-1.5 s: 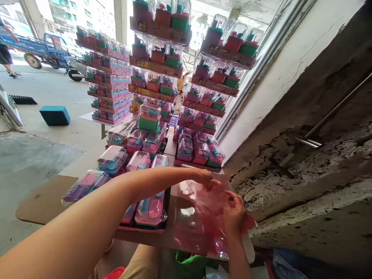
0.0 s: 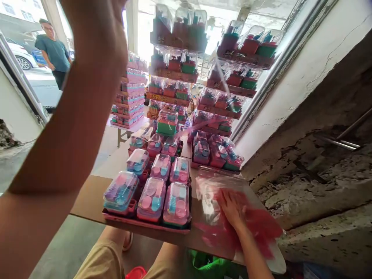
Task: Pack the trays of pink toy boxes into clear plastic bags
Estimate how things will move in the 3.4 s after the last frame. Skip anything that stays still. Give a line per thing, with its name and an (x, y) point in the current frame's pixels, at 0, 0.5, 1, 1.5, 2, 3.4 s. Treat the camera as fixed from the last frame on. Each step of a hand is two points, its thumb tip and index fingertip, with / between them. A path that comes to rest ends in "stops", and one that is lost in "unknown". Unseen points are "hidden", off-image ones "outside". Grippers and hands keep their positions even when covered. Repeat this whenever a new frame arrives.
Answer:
clear plastic bag with pink strip: hidden (134, 171) (162, 173) (157, 165) (147, 165) (139, 172)
right hand: (219, 197)/(222, 191) (216, 185)/(219, 180) (220, 188)/(217, 183) (168, 194)/(166, 199) (147, 177)/(148, 171) (146, 201)/(152, 208)

